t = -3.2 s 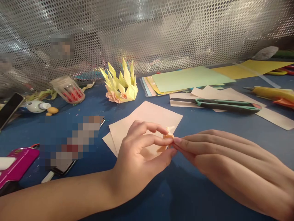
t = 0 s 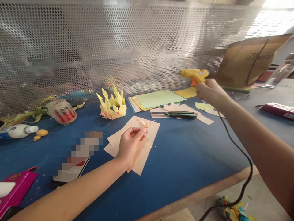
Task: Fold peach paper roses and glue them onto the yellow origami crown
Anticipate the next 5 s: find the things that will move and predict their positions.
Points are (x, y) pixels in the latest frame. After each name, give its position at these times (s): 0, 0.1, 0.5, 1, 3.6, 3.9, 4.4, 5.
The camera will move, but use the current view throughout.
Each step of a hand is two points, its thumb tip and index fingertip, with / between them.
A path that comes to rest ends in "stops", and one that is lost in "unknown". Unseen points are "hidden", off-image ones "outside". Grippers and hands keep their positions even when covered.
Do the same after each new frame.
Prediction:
yellow hot glue gun: (195, 76) (188, 73) (174, 92) (163, 107) (164, 112) stops
right hand: (191, 83)/(194, 80) (183, 81)/(186, 79) (168, 100)/(174, 98) (161, 108)/(169, 108) (164, 109)/(166, 111) (165, 109)/(164, 110) (166, 108)/(163, 109) (165, 107)/(163, 109)

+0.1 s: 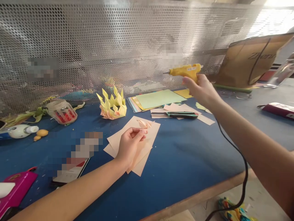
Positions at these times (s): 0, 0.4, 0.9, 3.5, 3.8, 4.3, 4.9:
yellow hot glue gun: (188, 72) (174, 91) (164, 107) (164, 112) stops
right hand: (183, 80)/(187, 78) (168, 100)/(174, 98) (161, 108)/(169, 108) (164, 109)/(166, 111) (165, 109)/(165, 110) (166, 108)/(163, 109) (165, 107)/(163, 109)

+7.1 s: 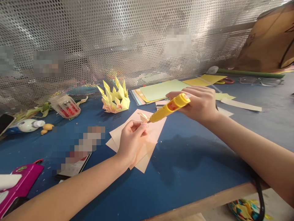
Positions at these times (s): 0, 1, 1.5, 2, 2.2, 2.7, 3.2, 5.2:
peach paper rose: (144, 119) (144, 119) (144, 119) (144, 119) (144, 119) (144, 119) (144, 119) (157, 121)
yellow hot glue gun: (172, 106) (170, 104) (171, 102) (172, 99) (172, 99) (172, 102) (172, 102) (226, 99)
left hand: (148, 122)/(145, 126) (148, 122)/(145, 126) (148, 122)/(145, 126) (148, 122)/(145, 126) (148, 122)/(145, 125) (149, 122)/(145, 126) (149, 122)/(145, 126) (154, 123)/(152, 126)
right hand: (171, 98)/(169, 99) (168, 99)/(164, 94) (173, 95)/(170, 98) (172, 99)/(174, 99) (170, 101)/(175, 100) (166, 103)/(177, 103) (165, 101)/(184, 103) (206, 83)/(210, 78)

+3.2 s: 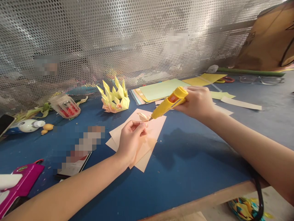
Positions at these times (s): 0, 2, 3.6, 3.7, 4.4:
peach paper rose: (144, 118) (157, 120) (156, 118) (156, 115) (157, 111)
yellow hot glue gun: (171, 101) (224, 98) (228, 99) stops
left hand: (148, 121)/(144, 126) (153, 122)/(151, 125) (156, 130)/(153, 123) (155, 116)/(152, 111) unknown
right hand: (164, 101)/(183, 102) (206, 82)/(210, 77) (156, 113)/(150, 112) (157, 109)/(152, 108) (157, 106)/(153, 104)

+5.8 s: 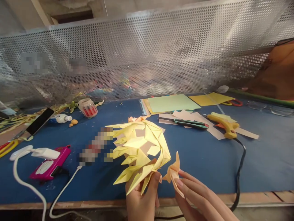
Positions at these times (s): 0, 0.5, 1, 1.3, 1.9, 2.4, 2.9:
yellow origami crown: (142, 150) (141, 154) (142, 155) (142, 156) (142, 157) stops
left hand: (161, 168)/(158, 180) (160, 170)/(159, 171) (163, 171)/(160, 171) (164, 172)/(163, 172) (165, 174)/(164, 171) stops

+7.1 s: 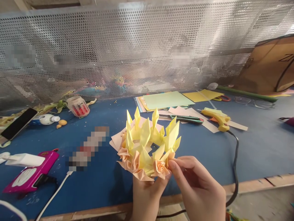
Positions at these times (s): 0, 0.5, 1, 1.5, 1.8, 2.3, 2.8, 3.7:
peach paper rose: (170, 160) (171, 158) (170, 160) (172, 166) (172, 164) (165, 159) (162, 157) (157, 153)
yellow origami crown: (148, 147) (148, 146) (148, 147) (152, 148) (156, 143) (155, 139) (154, 136) (149, 134)
left hand: (171, 165)/(157, 149) (172, 166)/(159, 149) (172, 167)/(158, 150) (170, 172)/(150, 150) (170, 169)/(149, 146) (165, 163)/(162, 151) (162, 160)/(159, 151) (157, 156)/(155, 147)
right hand: (171, 162)/(169, 168) (169, 160)/(167, 163) (170, 162)/(169, 169) (169, 164)/(163, 155) (168, 164)/(179, 173) (160, 158)/(178, 173) (156, 159)/(171, 170) (156, 153)/(166, 167)

